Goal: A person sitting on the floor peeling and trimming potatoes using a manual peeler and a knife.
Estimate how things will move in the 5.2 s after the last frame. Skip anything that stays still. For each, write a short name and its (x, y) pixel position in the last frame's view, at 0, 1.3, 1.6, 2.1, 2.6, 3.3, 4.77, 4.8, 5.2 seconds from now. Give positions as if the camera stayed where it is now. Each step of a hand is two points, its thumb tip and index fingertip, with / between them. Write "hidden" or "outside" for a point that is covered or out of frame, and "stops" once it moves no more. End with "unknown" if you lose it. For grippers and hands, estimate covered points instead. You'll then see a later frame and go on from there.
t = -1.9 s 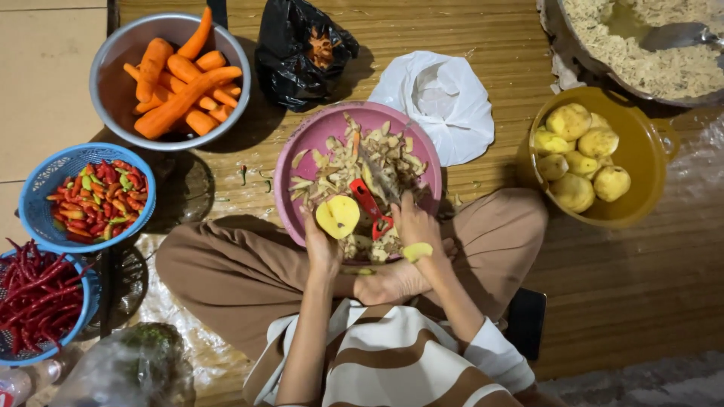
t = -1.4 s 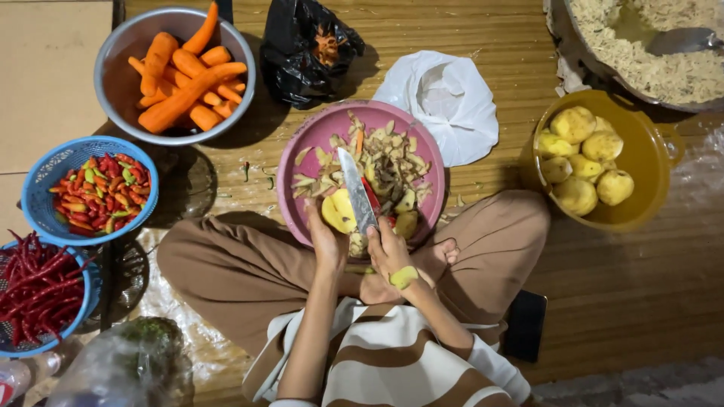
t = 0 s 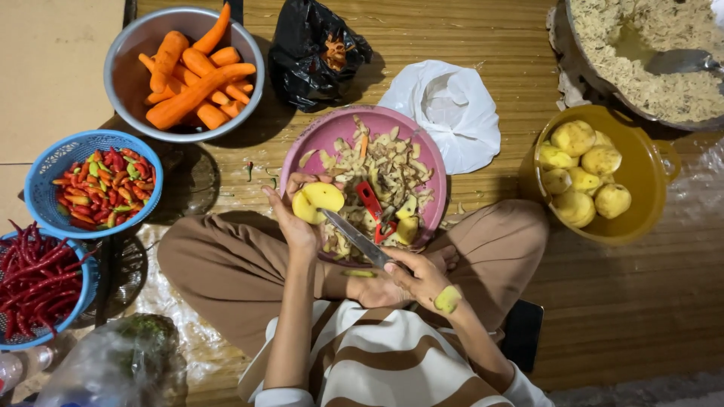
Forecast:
steel kitchen knife: (362, 242) (373, 207) (387, 221) (366, 204) (367, 203) (362, 201) (349, 229) (347, 230) (340, 223)
peeled potato half: (318, 202) (298, 201) (294, 203) (345, 207) (358, 209) (360, 216) (342, 207) (342, 208) (351, 211)
left hand: (259, 192)/(312, 180) (260, 198)/(282, 186) (258, 199)/(282, 182) (305, 186)/(344, 179) (316, 190)/(350, 185) (322, 189)/(352, 189) (302, 198)/(328, 185) (301, 198)/(331, 183) (315, 210)/(336, 193)
right hand: (390, 269)/(377, 249) (389, 229)/(373, 214) (413, 247)/(400, 233) (379, 241)/(372, 235) (376, 242)/(378, 224) (374, 240)/(368, 238) (368, 263)/(381, 252) (368, 264)/(381, 253) (369, 260)/(375, 251)

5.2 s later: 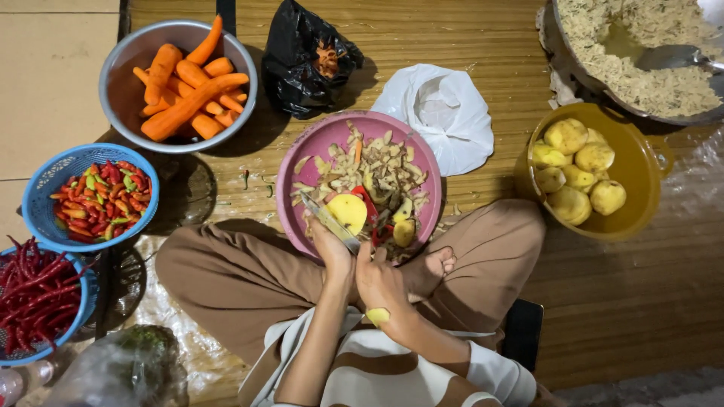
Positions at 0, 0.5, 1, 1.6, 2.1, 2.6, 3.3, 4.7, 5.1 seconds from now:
steel kitchen knife: (335, 226) (333, 220) (356, 206) (353, 208) (358, 212) (391, 195) (394, 201) (324, 247) (328, 246)
peeled potato half: (345, 214) (341, 209) (335, 214) (351, 222) (355, 217) (334, 221) (307, 218) (346, 220) (349, 220)
left hand: (309, 214)/(330, 196) (306, 205)/(326, 195) (306, 207)/(328, 196) (321, 203)/(347, 207) (322, 208)/(350, 200) (302, 207)/(329, 195) (302, 218)/(296, 209) (298, 212)/(325, 197) (299, 210)/(318, 200)
right hand: (365, 262)/(371, 252) (365, 256)/(368, 241) (369, 246)/(363, 239) (359, 241)/(363, 231) (370, 239)/(361, 246) (400, 218)/(410, 206) (406, 233)/(405, 220) (355, 263)/(351, 232) (352, 261)/(359, 229)

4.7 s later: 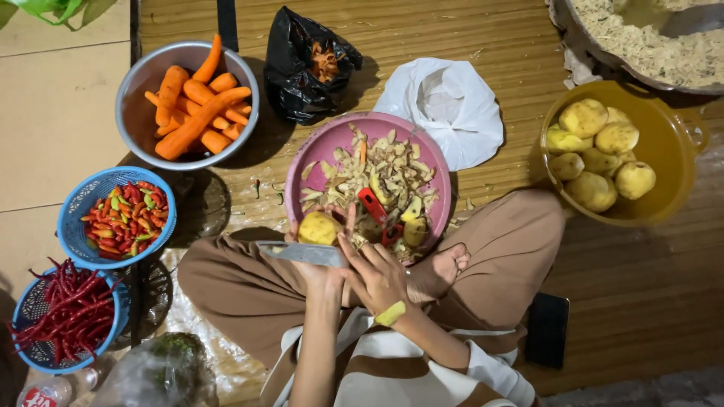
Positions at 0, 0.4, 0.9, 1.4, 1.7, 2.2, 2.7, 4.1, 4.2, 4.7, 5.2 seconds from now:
steel kitchen knife: (312, 254) (315, 254) (320, 251) (318, 236) (319, 220) (388, 192) (420, 199) (450, 201) (448, 202) (406, 202) (416, 202)
peeled potato half: (319, 230) (325, 229) (332, 228) (331, 225) (332, 237) (414, 226) (611, 138) stops
potato half with dark spots: (415, 232) (415, 232) (415, 232) (415, 232) (415, 232) hidden hidden (422, 229) (415, 220) (378, 216) (384, 232)
left hand: (288, 222)/(315, 204) (290, 219)/(310, 208) (305, 218)/(320, 211) (305, 220)/(315, 218) (303, 222)/(317, 215) (400, 212)/(401, 205) (387, 152)/(395, 147) (418, 237)/(418, 229) (409, 232)/(404, 220) (351, 225)/(359, 227) (345, 226)/(372, 227)
right hand: (344, 268)/(339, 238) (340, 267)/(345, 234) (342, 264)/(348, 227) (340, 257)/(346, 221) (346, 238)/(351, 208) (404, 206)/(398, 221) (430, 203)/(415, 203) (461, 200)/(449, 219) (460, 199)/(449, 219) (406, 215)/(399, 233) (396, 219)/(402, 235)

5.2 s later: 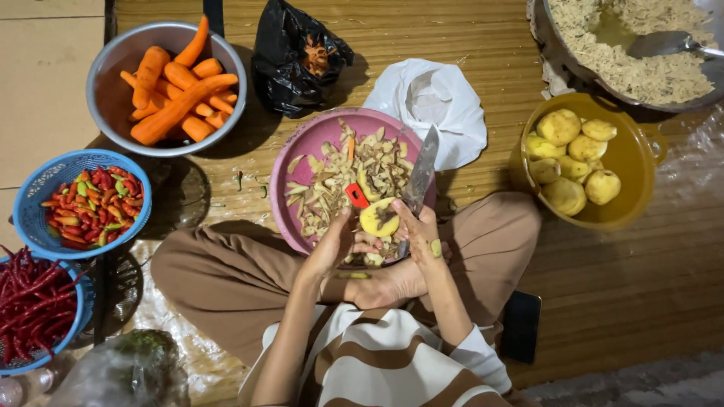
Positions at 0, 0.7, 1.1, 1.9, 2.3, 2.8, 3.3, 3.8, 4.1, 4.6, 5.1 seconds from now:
steel kitchen knife: (417, 187) (337, 217) (325, 242) (327, 234) (332, 224) (323, 220) (325, 214) (372, 197) (344, 214) (320, 237) (322, 237)
potato half with dark spots: (380, 217) (344, 224) (350, 220) (352, 223) (357, 220) (349, 217) (351, 216) (340, 227) (337, 222) (331, 217) (331, 219)
left hand: (348, 205)/(373, 209) (332, 202)/(348, 201) (324, 201)/(344, 202) (338, 210)/(356, 223) (342, 212)/(360, 221) (332, 216)/(352, 217) (339, 221)/(359, 214) (309, 217)/(335, 209) (298, 215)/(322, 200) (299, 223)/(305, 212) (291, 226)/(317, 207)
right hand: (397, 202)/(402, 219) (361, 234)/(364, 200) (339, 257)/(364, 191) (345, 250)/(362, 211) (352, 241)/(367, 208) (345, 241)/(359, 207) (345, 237)/(354, 207) (381, 200)/(382, 229) (355, 229)/(369, 194) (337, 255)/(344, 212) (339, 254)/(343, 219)

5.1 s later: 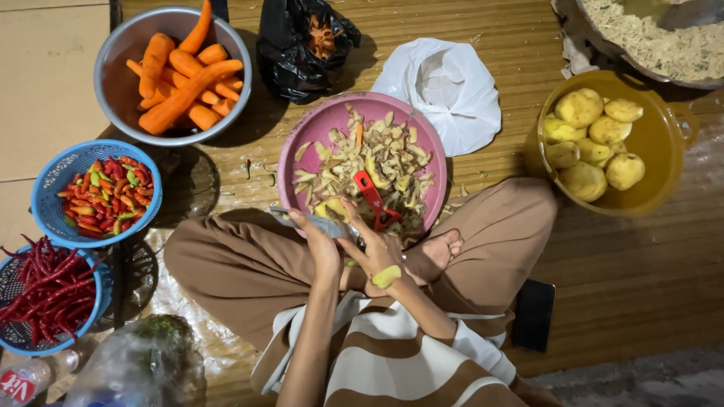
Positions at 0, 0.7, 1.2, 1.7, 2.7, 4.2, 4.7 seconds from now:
steel kitchen knife: (325, 226) (322, 224) (318, 225) (315, 225) (357, 208) (329, 233) (336, 227)
potato half with dark spots: (330, 209) (330, 210) hidden hidden (330, 218) (352, 219) (346, 214)
left hand: (292, 216)/(319, 196) (292, 214)/(325, 197) (291, 222)/(334, 202) (293, 229)/(334, 207) (285, 200)/(339, 192) (330, 217)/(344, 219) (325, 219)/(338, 219)
right hand: (342, 243)/(346, 208) (341, 241)/(343, 222) (339, 241)/(338, 219) (341, 246)/(336, 225) (371, 223)/(365, 214) (350, 253)/(354, 204) (353, 249)/(357, 205)

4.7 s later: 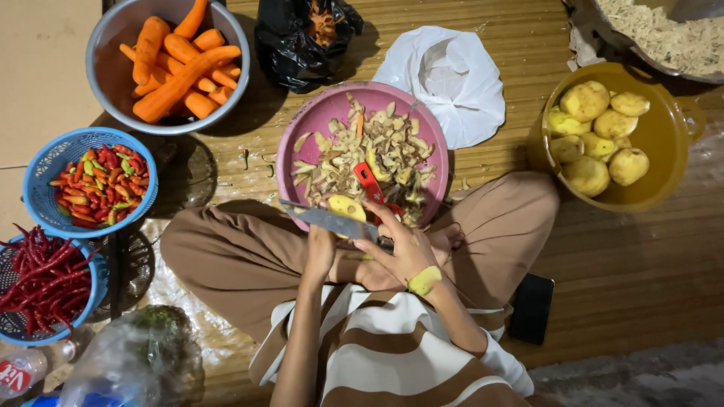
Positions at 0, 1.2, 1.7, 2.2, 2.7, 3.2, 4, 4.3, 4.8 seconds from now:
steel kitchen knife: (337, 225) (326, 222) (327, 235) (328, 248) (325, 248) (322, 235) (369, 173) (360, 182) (318, 219)
potato half with dark spots: (346, 209) (350, 226) (363, 228) (341, 220) (346, 224) (345, 227) (350, 217) (343, 205) (341, 201)
left hand: (325, 214)/(338, 214) (339, 229)/(336, 207) (339, 211)/(355, 210) (325, 195)/(347, 206) (333, 218)/(342, 208) (326, 213)/(341, 209) (324, 209)/(342, 201) (327, 214)/(334, 197) (328, 221)/(325, 201)
right hand: (354, 248)/(359, 202) (348, 246)/(362, 218) (373, 214)/(373, 206) (360, 259)/(358, 209) (352, 266)/(356, 221) (351, 254)/(359, 225) (384, 203)/(382, 178) (376, 210)/(375, 183) (340, 237)/(352, 188)

